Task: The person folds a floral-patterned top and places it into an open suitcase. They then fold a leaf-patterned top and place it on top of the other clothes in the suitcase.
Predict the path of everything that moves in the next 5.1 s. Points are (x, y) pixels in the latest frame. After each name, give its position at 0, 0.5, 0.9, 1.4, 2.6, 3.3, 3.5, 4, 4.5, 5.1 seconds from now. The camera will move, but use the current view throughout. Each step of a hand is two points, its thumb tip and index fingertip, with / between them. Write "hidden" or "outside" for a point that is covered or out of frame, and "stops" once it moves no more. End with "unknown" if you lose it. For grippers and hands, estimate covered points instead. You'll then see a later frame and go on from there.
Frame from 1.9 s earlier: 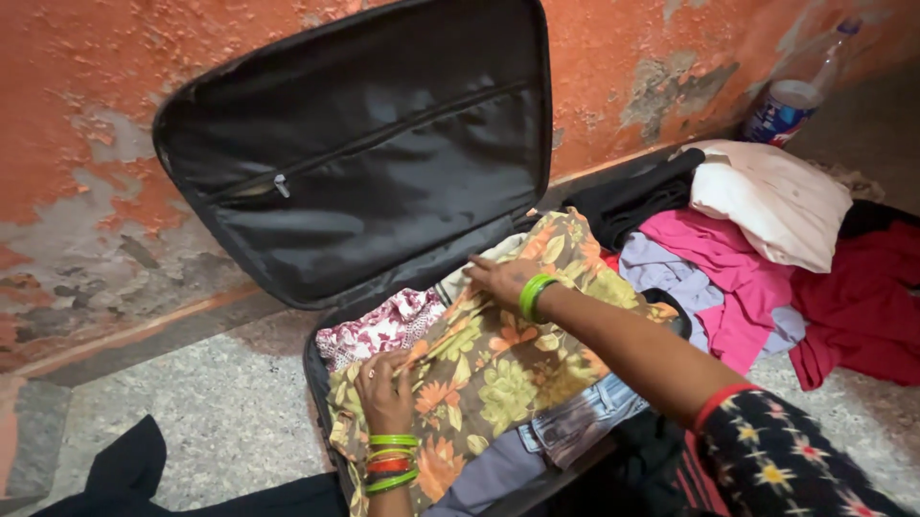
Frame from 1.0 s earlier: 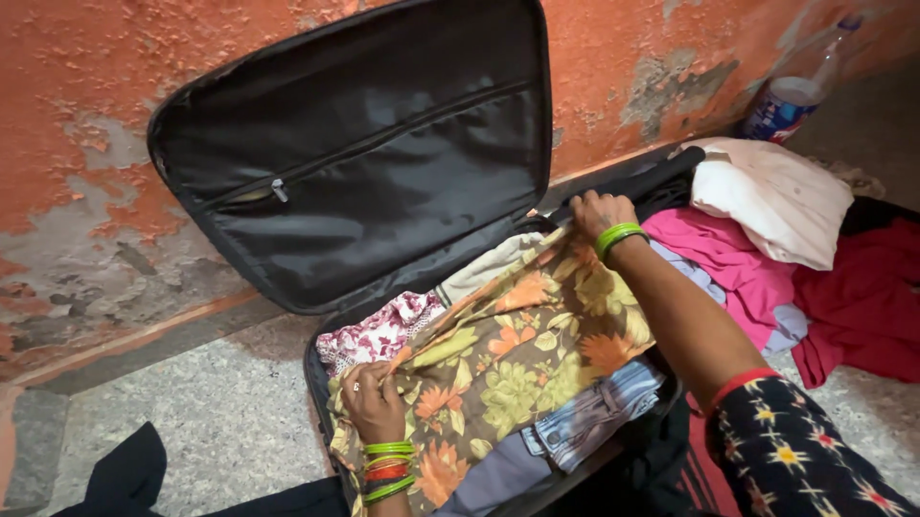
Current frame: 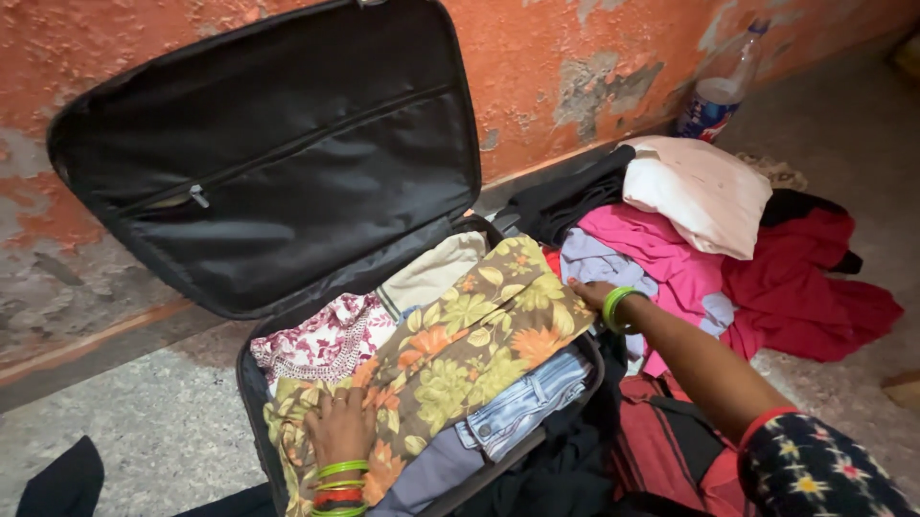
brown floral and leaf-patterned top: (438, 352) (435, 365) (434, 363) (412, 378) (407, 383) (461, 337) (468, 335) (479, 334) (479, 334) (409, 399)
left hand: (371, 406)/(359, 397) (370, 408)/(358, 397) (367, 410)/(356, 395) (365, 409)/(359, 404) (356, 405)/(351, 397) (343, 400)/(338, 389) (360, 371)/(354, 362) (365, 350)/(363, 326) (418, 422)/(409, 395) (312, 409)/(339, 400)
right hand: (568, 280)/(582, 303) (542, 256)/(560, 282) (556, 259)/(559, 267) (479, 278)/(482, 276) (474, 315)/(477, 312) (569, 225)/(562, 221) (561, 236)/(554, 224) (560, 251)/(562, 242) (556, 249)/(559, 243) (384, 406)/(376, 384)

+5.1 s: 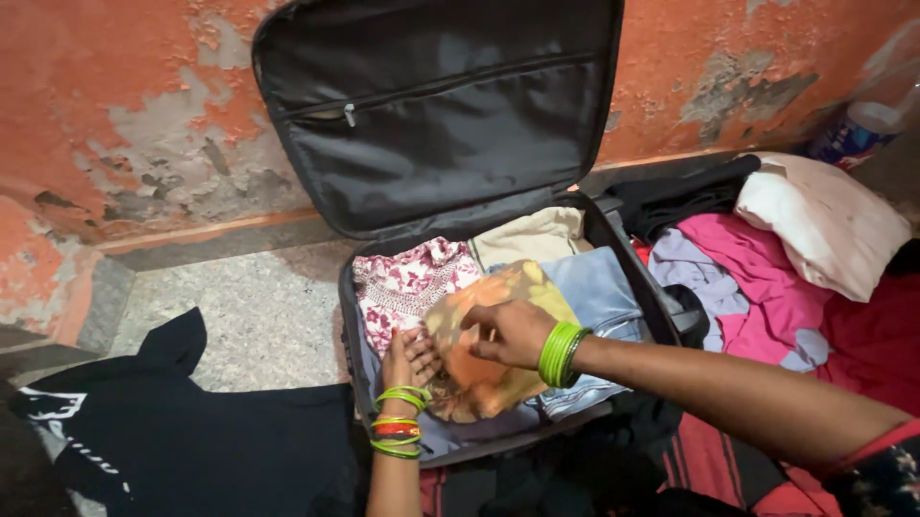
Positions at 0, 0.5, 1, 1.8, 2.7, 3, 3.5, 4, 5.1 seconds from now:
brown floral and leaf-patterned top: (492, 345) (504, 347) (489, 351) (482, 350) (516, 328) (519, 333) (519, 333) (515, 332) (512, 327)
left hand: (398, 331)/(420, 331) (457, 343)/(428, 309) (429, 351)/(399, 352) (439, 345)/(445, 339) (423, 310)/(423, 306) (454, 324)/(453, 321) (474, 321)/(476, 317) (481, 320)/(488, 318) (461, 312)/(467, 320)
right hand: (480, 340)/(475, 319) (536, 311)/(535, 305) (546, 317)/(545, 307) (526, 353)/(517, 312) (550, 256)/(534, 223) (578, 286)/(573, 274) (550, 305)/(556, 307) (556, 311)/(546, 281) (549, 331)/(544, 328)

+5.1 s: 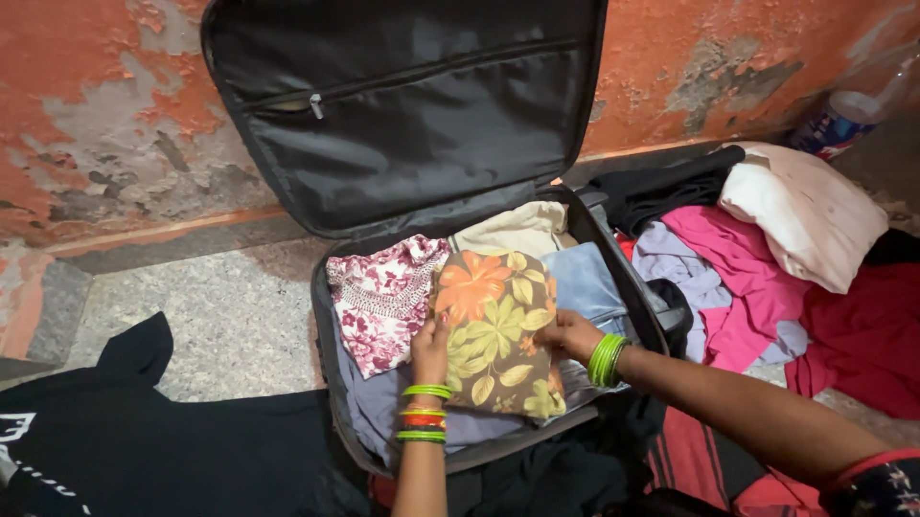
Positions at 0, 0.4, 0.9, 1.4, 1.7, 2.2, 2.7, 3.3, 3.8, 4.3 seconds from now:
brown floral and leaf-patterned top: (497, 332) (501, 332) (504, 339) (497, 342) (502, 342) (512, 358) (518, 359) (503, 331) (523, 348) (518, 261)
left hand: (445, 318)/(451, 325) (445, 319)/(438, 325) (457, 323)/(456, 323) (462, 341)/(455, 328) (462, 341)/(452, 323) (473, 358)/(481, 333) (469, 339)/(482, 320) (407, 321)/(447, 304) (470, 338)/(463, 317) (471, 261)/(453, 240)
right hand: (535, 335)/(531, 331) (549, 333)/(558, 321) (534, 330)/(537, 324) (526, 342)/(532, 301) (550, 320)/(565, 274) (523, 327)/(479, 257) (555, 331)/(518, 296) (537, 278)/(521, 255) (557, 335)/(568, 311) (569, 246)/(564, 207)

